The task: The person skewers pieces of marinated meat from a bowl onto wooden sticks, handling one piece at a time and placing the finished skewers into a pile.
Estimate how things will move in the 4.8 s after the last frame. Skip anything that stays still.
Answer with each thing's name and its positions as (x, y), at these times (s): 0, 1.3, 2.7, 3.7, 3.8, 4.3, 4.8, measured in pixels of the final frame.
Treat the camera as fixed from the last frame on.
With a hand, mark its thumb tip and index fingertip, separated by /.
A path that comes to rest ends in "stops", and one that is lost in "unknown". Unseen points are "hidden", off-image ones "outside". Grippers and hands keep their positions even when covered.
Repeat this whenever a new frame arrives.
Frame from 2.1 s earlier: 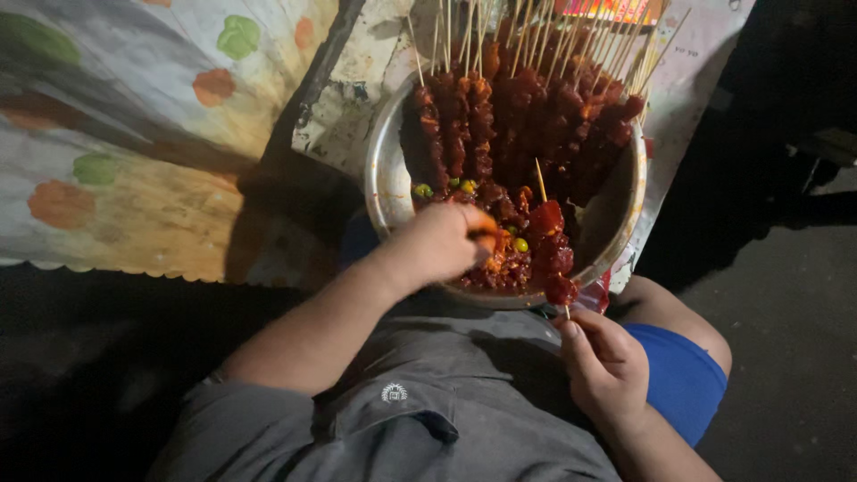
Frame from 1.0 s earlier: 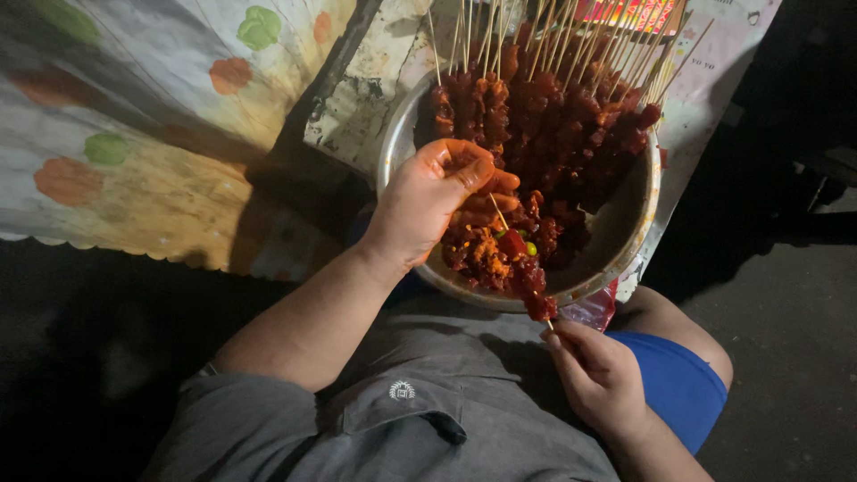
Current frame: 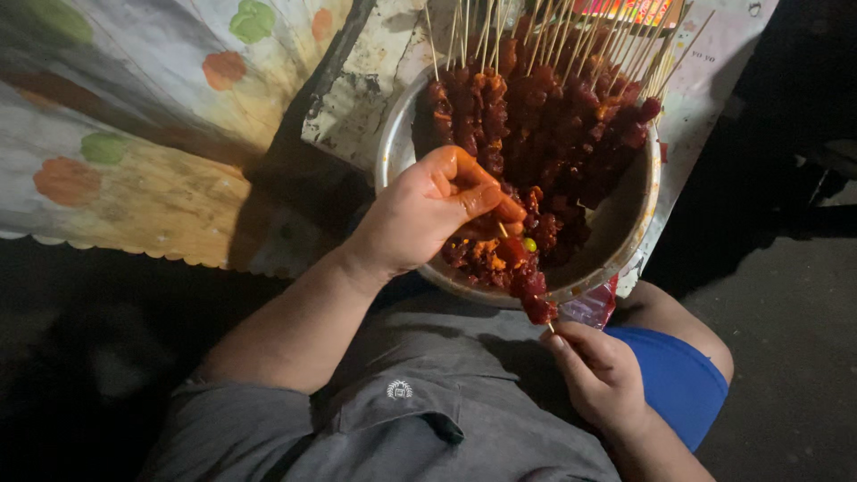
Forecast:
wooden skewer loaded with marinated meat: (526, 272) (537, 277) (552, 235) (423, 99) (424, 100) (428, 108) (428, 108)
dark red marinated meat piece: (487, 204) (524, 231) (544, 180) hidden hidden hidden hidden
left hand: (489, 189)/(495, 191) (515, 210)/(538, 223) (510, 233)/(518, 179) (421, 127)/(414, 109) (427, 138)/(421, 126) (479, 204)/(470, 158) (492, 267)/(523, 198)
right hand: (555, 344)/(548, 337) (561, 346)/(553, 336) (576, 322)/(563, 321) (585, 330)/(551, 329) (586, 331)/(552, 328) (574, 338)/(548, 335) (564, 344)/(543, 339)

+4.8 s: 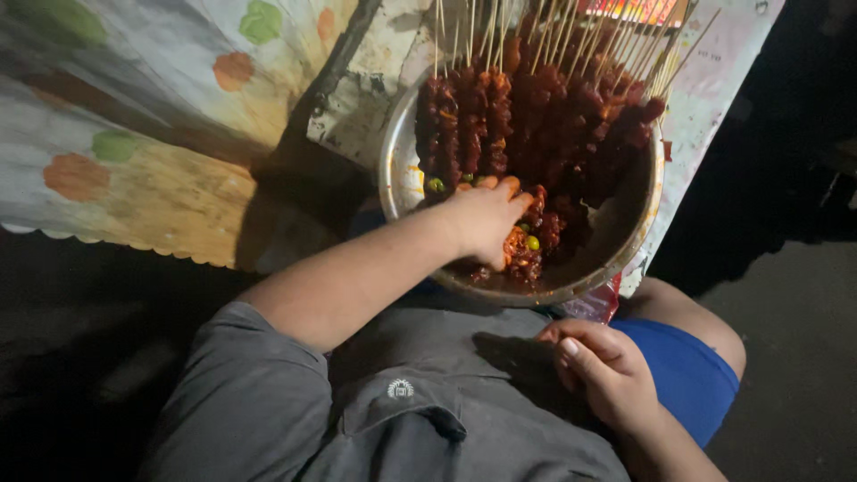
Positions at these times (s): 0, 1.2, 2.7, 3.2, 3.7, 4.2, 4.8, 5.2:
left hand: (495, 266)/(526, 198) (521, 246)/(537, 227) (459, 240)/(460, 238) (499, 222)/(503, 213) (485, 244)/(490, 239) (482, 251)/(487, 240) (481, 248)/(486, 235) (480, 252)/(488, 230)
right hand: (566, 343)/(545, 337) (572, 342)/(550, 339) (618, 339)/(594, 335) (624, 344)/(601, 336) (687, 299)/(664, 293) (664, 115)/(678, 119) (655, 123)/(667, 145) (712, 73)/(708, 76)

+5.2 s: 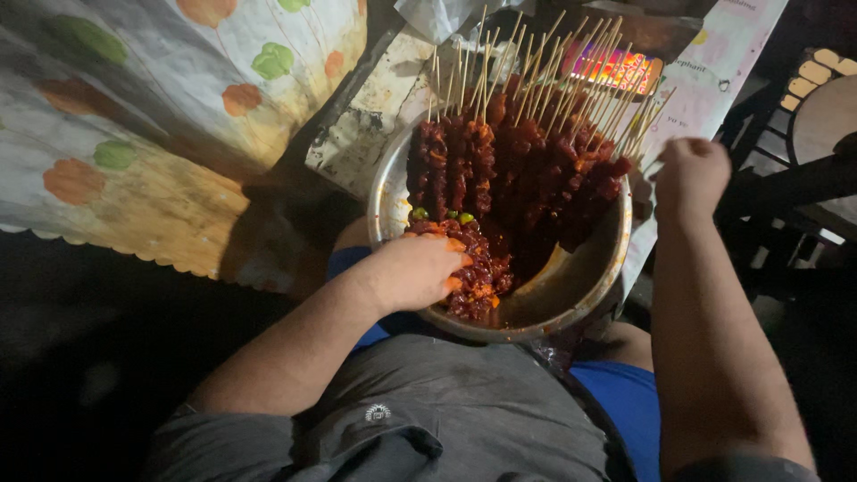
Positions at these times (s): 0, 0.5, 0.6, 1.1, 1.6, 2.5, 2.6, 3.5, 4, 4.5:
thin wooden skewer: hidden hidden hidden (556, 271) (544, 284) (598, 279) (598, 280) (536, 274) (520, 282) (525, 284)
bright red meat chunk: hidden hidden hidden hidden hidden hidden hidden (467, 233) (467, 211) (470, 206)
left hand: (456, 284)/(465, 264) (437, 247)/(439, 242) (437, 241)/(439, 236) (439, 277)/(433, 271) (444, 266)/(446, 264) (498, 271)/(502, 262) (499, 273)/(504, 265) (465, 214)/(486, 215) (473, 204)/(487, 196) (479, 211)/(490, 188)
right hand: (678, 139)/(675, 142) outside/(821, 271) (788, 297)/(746, 323) (571, 354)/(545, 337) (562, 355)/(546, 346) (592, 361)/(579, 347) (592, 361)/(579, 347) (553, 342)/(542, 330) (540, 349)/(533, 340) (538, 350)/(534, 338)

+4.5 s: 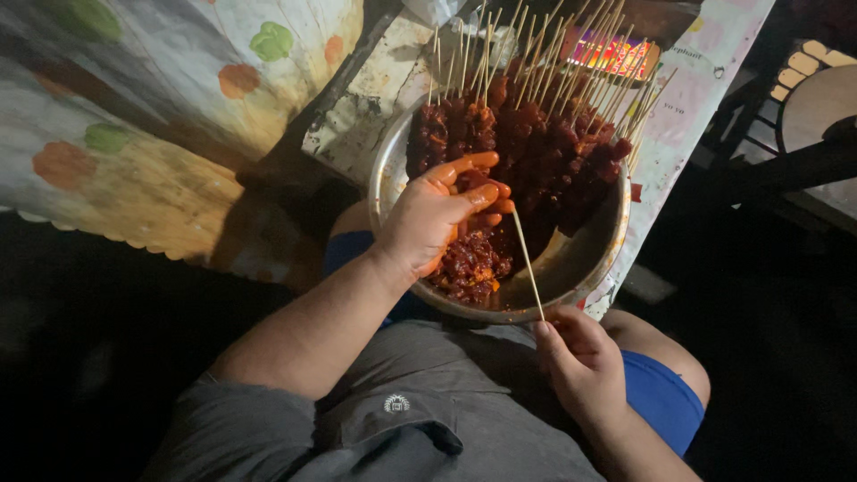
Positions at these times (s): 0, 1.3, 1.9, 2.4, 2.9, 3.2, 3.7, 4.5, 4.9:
thin wooden skewer: (528, 264) (517, 268) (520, 272) (516, 274) (516, 271) (519, 271) (514, 272) (531, 244) (539, 246)
bright red meat chunk: (475, 183) (482, 200) (491, 209) (492, 215) (490, 211) (484, 211) (487, 213) (537, 257) (546, 270)
left hand: (485, 189)/(496, 166) (501, 197)/(506, 191) (506, 207)/(518, 208) (508, 214)/(520, 214) (502, 205)/(513, 212) (499, 208)/(510, 214) (497, 202)/(511, 211) (541, 263)/(549, 259) (510, 233)/(510, 215)

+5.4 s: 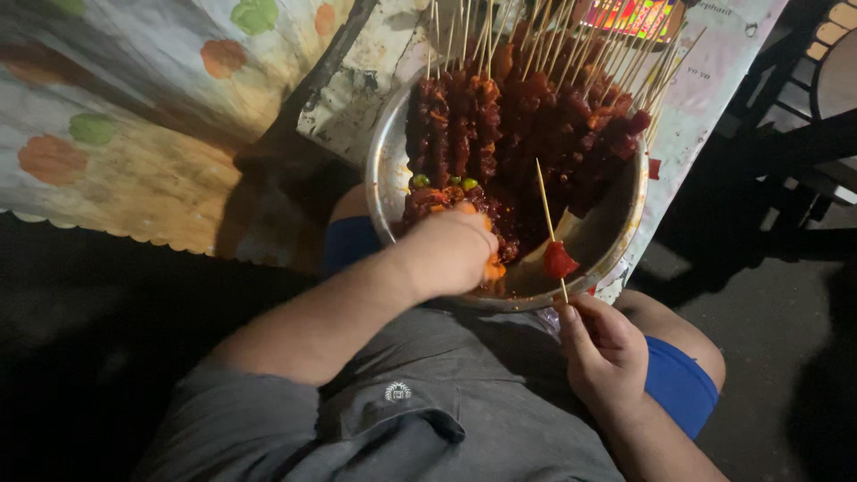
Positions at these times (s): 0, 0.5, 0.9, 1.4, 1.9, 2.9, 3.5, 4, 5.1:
thin wooden skewer: (552, 234) (553, 238) (551, 239) (525, 243) (512, 250) (507, 255) (520, 246) (525, 246) (529, 252)
bright red meat chunk: (558, 261) (560, 265) (559, 266) (537, 271) (525, 278) (522, 282) (536, 271) (540, 276) (543, 279)
dark red marinated meat piece: hidden hidden (476, 194) (468, 166) (467, 168) (465, 182) (485, 195) (496, 203) (508, 215)
left hand: (483, 265)/(483, 257) (486, 270)/(484, 259) (480, 209)/(495, 186) (470, 158)/(488, 153) (481, 170)/(493, 162) (474, 168)/(484, 171) (471, 169)/(488, 173) (495, 184)/(511, 181) (494, 197)/(530, 189)
right hand: (564, 316)/(559, 302) (566, 320)/(562, 308) (566, 323)/(562, 308) (551, 324)/(547, 309) (543, 329)/(544, 310) (542, 327)/(542, 312) (548, 320)/(550, 309) stops

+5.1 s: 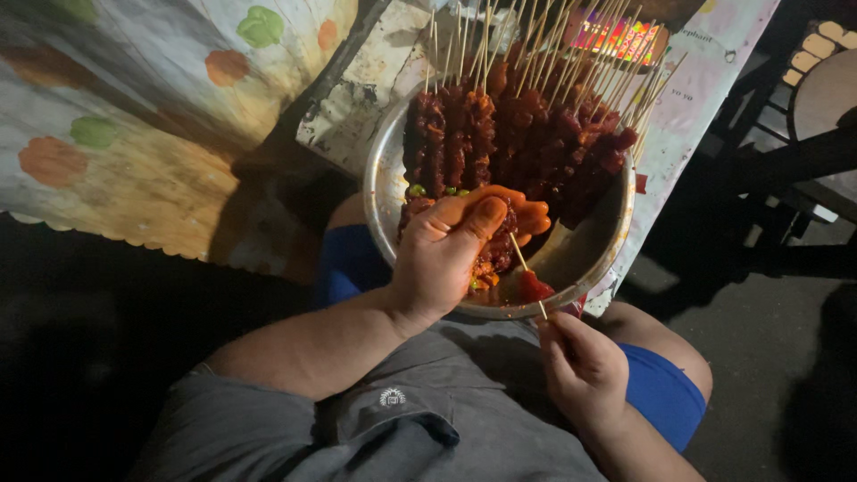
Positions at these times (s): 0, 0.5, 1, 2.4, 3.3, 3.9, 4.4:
thin wooden skewer: (522, 260) (536, 261) (544, 248) (547, 241) (514, 254) (500, 264) (499, 276)
bright red meat chunk: (536, 287) (544, 292) (552, 283) (554, 274) (528, 279) (515, 291) (514, 298)
dark red marinated meat piece: (503, 221) (532, 251) (544, 248) (545, 243) (513, 252) (501, 267) (499, 276)
small marinated meat piece: hidden hidden hidden hidden (453, 172) (461, 184) (469, 218)
left hand: (490, 203)/(524, 197) (527, 239)/(555, 243) (541, 268)/(554, 245) (470, 226)/(465, 219) (469, 169)/(479, 160) (477, 188)/(485, 183) (486, 219)/(492, 217)
right hand: (543, 331)/(546, 317) (550, 333)/(548, 324) (557, 327)/(553, 314) (561, 324)/(555, 308) (543, 329)/(541, 312) (536, 339)/(532, 320) (537, 340)/(534, 325)

